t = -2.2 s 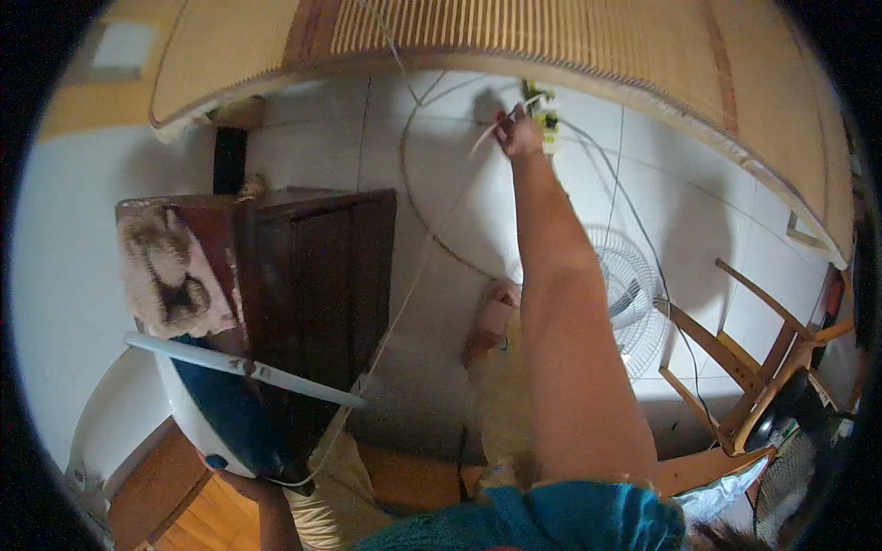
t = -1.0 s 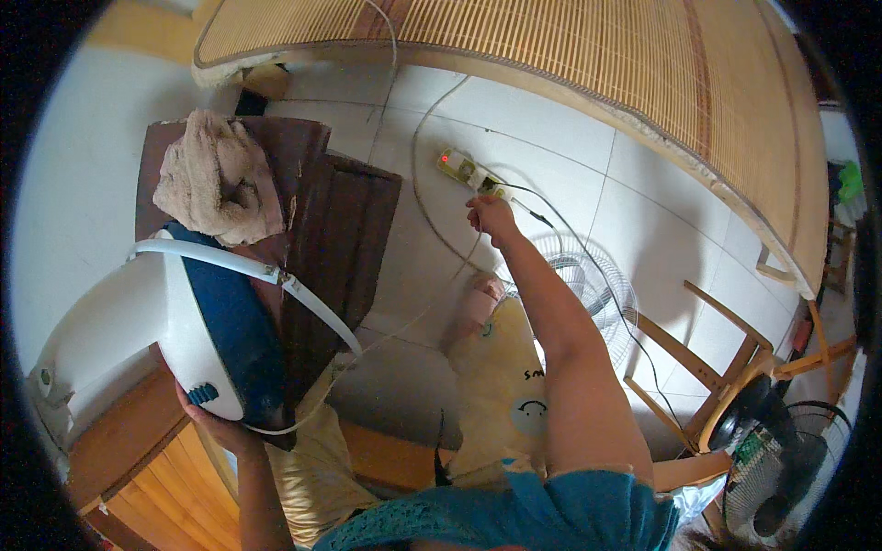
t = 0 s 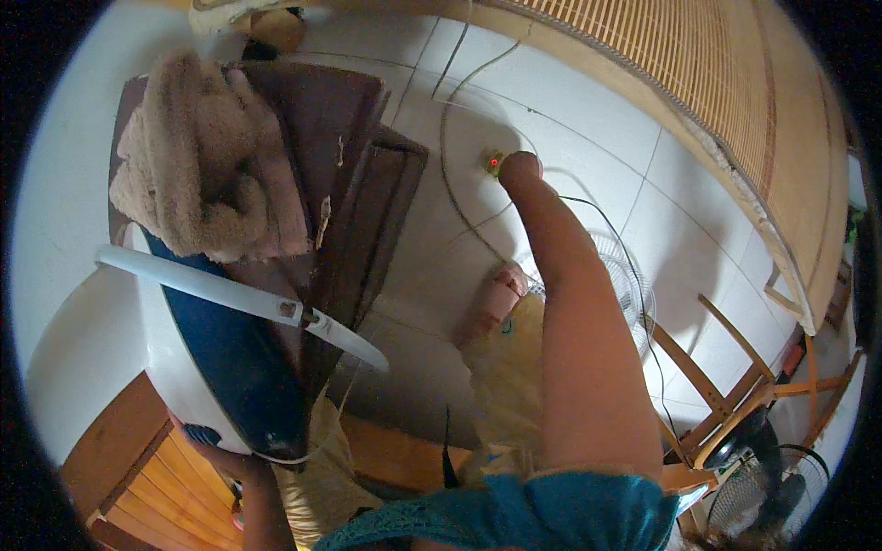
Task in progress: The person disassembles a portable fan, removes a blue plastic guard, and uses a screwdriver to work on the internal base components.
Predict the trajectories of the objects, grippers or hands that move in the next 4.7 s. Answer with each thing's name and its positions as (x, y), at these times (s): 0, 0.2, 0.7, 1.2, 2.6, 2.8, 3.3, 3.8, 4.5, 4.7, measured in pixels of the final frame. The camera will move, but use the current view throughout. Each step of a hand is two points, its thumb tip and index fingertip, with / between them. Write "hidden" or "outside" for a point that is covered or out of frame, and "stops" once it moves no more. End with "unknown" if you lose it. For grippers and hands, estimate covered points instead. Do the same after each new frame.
white fan body with blue base: (158, 337) (158, 337) (158, 337) (158, 337) (158, 337) (158, 337) (158, 337) (140, 337) (146, 510) outside
white power cord with plug: (504, 207) (517, 209) (527, 222) (523, 219) (527, 218) (526, 272) (349, 510) (279, 447) (310, 456) (322, 473)
yellow-green power strip: (498, 165) (501, 171) (514, 183) (514, 188) (503, 204) (500, 212) stops
left hand: (189, 441)/(176, 409) (186, 434)/(177, 405) (194, 435)/(174, 413) (210, 423)/(175, 417) (399, 478)/(408, 475) (438, 461)/(442, 446) (419, 517)/(428, 499) (308, 478)/(323, 475) (322, 475)/(340, 471) (326, 489)/(344, 474)
right hand: (508, 173)/(511, 175) (512, 178)/(516, 178) (530, 188)/(535, 183) (528, 198)/(529, 195) (534, 221)/(531, 211) (520, 254)/(535, 243) outside/(358, 547) (74, 383)/(38, 324) unknown

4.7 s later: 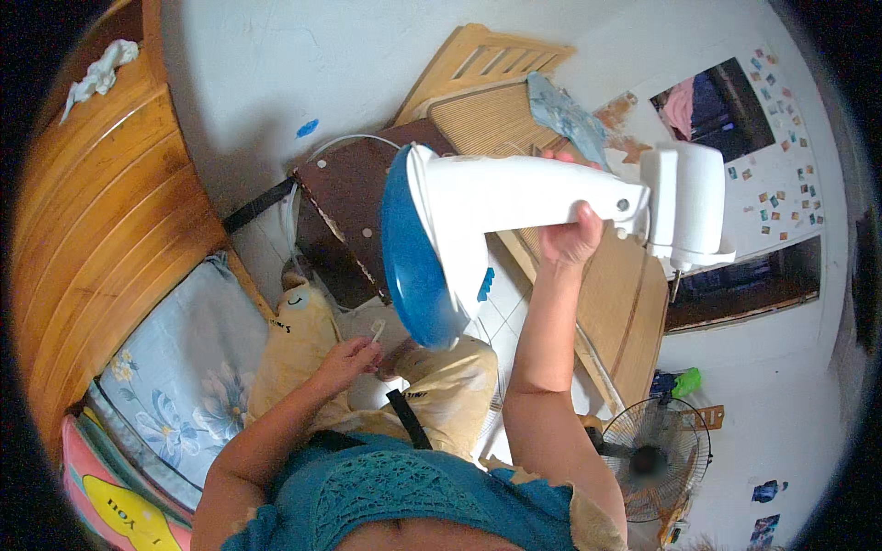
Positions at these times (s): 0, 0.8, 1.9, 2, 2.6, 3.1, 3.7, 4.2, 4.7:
white fan body with blue base: (475, 207) (580, 386) (573, 417) (573, 416) (523, 318) (527, 379) (535, 293) (524, 247) (559, 257)
white power cord with plug: (378, 332) hidden (401, 455) (402, 456) (398, 434) (475, 434) (516, 405) (558, 397) (621, 388)
left hand: (374, 346)/(378, 350) (550, 306)/(561, 238) (620, 301)/(640, 281) (619, 301)/(640, 279) (410, 247)/(460, 269) (621, 374)/(592, 332) (614, 273)/(580, 252) (612, 233)/(571, 205) (651, 151)/(598, 139)

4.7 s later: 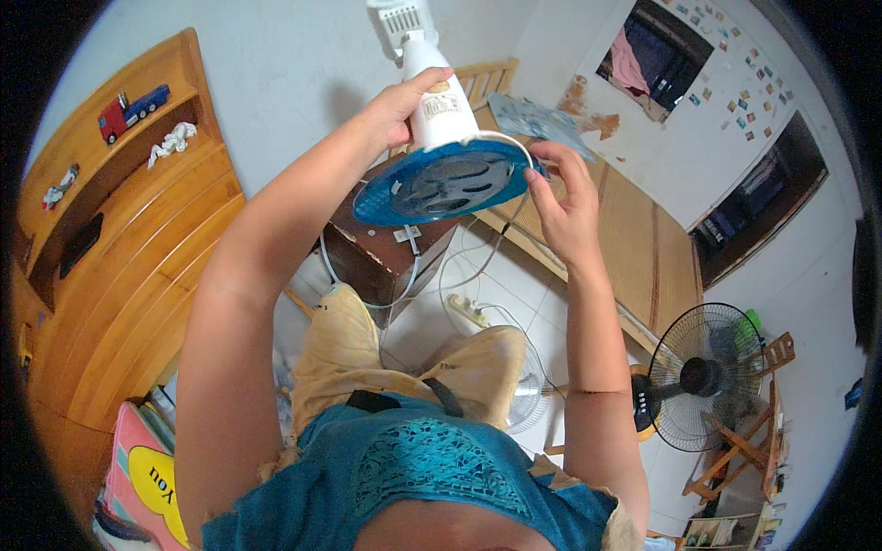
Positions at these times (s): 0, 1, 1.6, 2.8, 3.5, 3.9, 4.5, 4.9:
white fan body with blue base: (444, 152) (450, 169) (437, 176) (434, 192) (428, 194) (441, 181) (464, 190) (487, 173)
white power cord with plug: (521, 207) (514, 164) (480, 204) (428, 215) (416, 200) (420, 185) (484, 177) (528, 162)
left hand: (452, 72)/(450, 89) (440, 83)/(460, 95) (410, 84)/(442, 112) (410, 94)/(440, 118) (370, 123)/(391, 125) (368, 124)/(388, 126) (422, 126)/(446, 133) (427, 127)/(465, 142)
right hand: (533, 172)/(539, 155) (527, 143)/(524, 124) (491, 179)/(505, 159) (486, 198)/(487, 165) (579, 216)/(579, 206) (522, 231)/(518, 220) (551, 228)/(567, 223) (475, 220)/(499, 203)

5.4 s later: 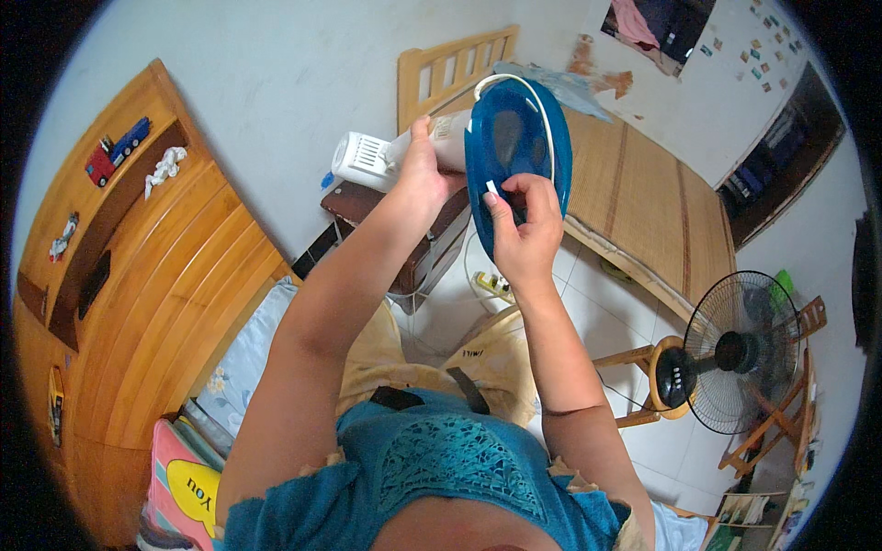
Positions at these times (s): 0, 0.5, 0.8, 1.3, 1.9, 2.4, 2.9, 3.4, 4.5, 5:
white fan body with blue base: (489, 152) (488, 154) (493, 158) (496, 161) (492, 156) (460, 152) (466, 154) (473, 169) (467, 209) (456, 239)
white power cord with plug: (549, 131) (545, 131) (555, 137) (560, 140) (565, 144) (505, 133) (478, 148) (484, 165) (486, 234) (490, 254)
left hand: (423, 114)/(454, 124) (420, 116)/(453, 127) (431, 119)/(465, 133) (434, 120)/(467, 129) (433, 116)/(452, 124) (373, 137)/(413, 129) (372, 161)/(411, 144) (386, 179)/(416, 162) (394, 200)/(430, 191) (402, 215)/(426, 215)
right hand: (492, 197)/(509, 190) (491, 195)/(513, 187) (492, 200)/(511, 190) (520, 212)/(528, 213) (481, 240)/(498, 251) (476, 271)/(457, 263) (460, 225)/(458, 208) (473, 226)/(469, 216) (469, 288)/(463, 296) (535, 251)/(534, 249)

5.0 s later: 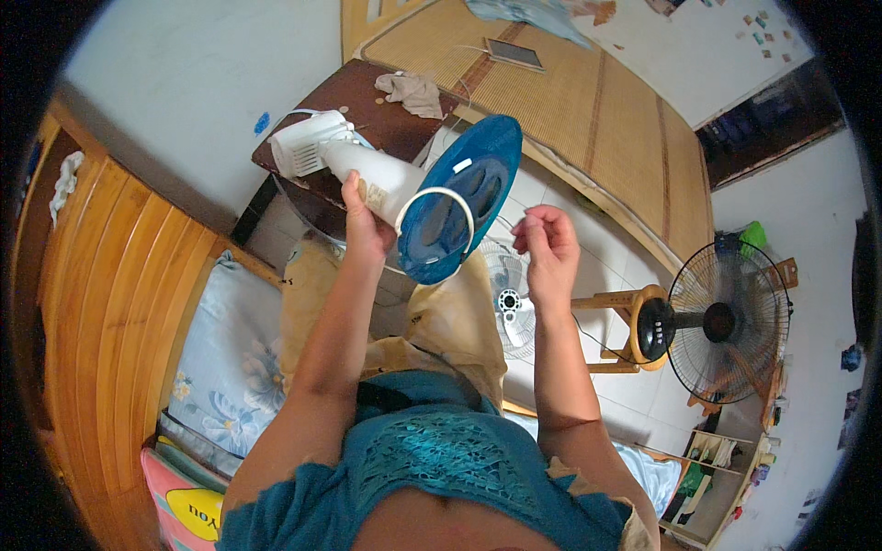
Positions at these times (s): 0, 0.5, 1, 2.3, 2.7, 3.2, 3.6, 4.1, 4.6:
white fan body with blue base: (420, 193) (407, 217) (394, 222) (393, 233) (395, 231) (408, 245) (404, 246) (436, 249) (432, 241)
white power cord with plug: (464, 211) (442, 243) (426, 249) (426, 263) (421, 268) (420, 305) (415, 305) (448, 328) (447, 321)
left hand: (349, 170)/(380, 163) (341, 189)/(386, 180) (328, 188)/(386, 181) (334, 193)/(389, 186) (329, 197)/(393, 186) (341, 217)/(400, 206) (340, 214)/(398, 204) (383, 226)/(419, 192) (360, 192)/(408, 177)
right hand: (529, 217)/(527, 213) (449, 216)/(453, 195) (427, 219)/(425, 202) (428, 236)/(428, 220) (474, 212)/(473, 217) (444, 243)/(438, 280) (439, 251)/(431, 280) (499, 291)/(496, 289) (499, 264)/(495, 274)

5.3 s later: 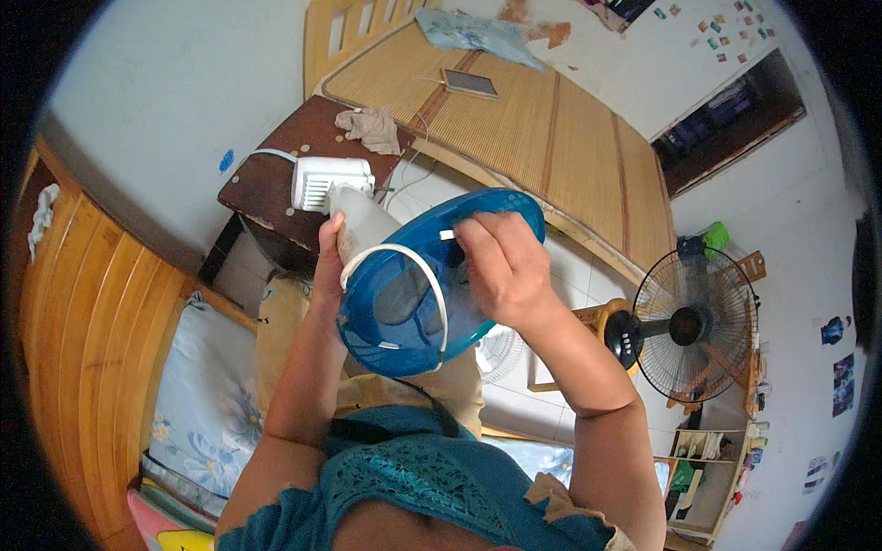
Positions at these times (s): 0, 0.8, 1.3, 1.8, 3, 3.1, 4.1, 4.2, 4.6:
white fan body with blue base: (413, 273) (424, 265) (418, 262) (420, 258) (428, 258) (427, 255) (453, 253) (446, 253) (434, 253)
white power cord with plug: (436, 289) (426, 275) (422, 274) (420, 267) (438, 258) (440, 255) (520, 234) (521, 239) (503, 269)
left hand: (334, 209)/(385, 214) (338, 203)/(387, 212) (339, 207)/(373, 212) (339, 212)/(374, 201) (346, 195)/(387, 182) (345, 193)/(393, 185) (396, 194)/(419, 205) (395, 198)/(414, 208) (401, 202)/(406, 201)
right hand: (467, 253)/(462, 222) (453, 216)/(459, 201) (450, 207)/(457, 205) (446, 197)/(453, 189) (472, 197)/(467, 184) (475, 199)/(469, 184) (525, 249)/(525, 220) (518, 258)/(519, 226) (498, 290)/(502, 258)

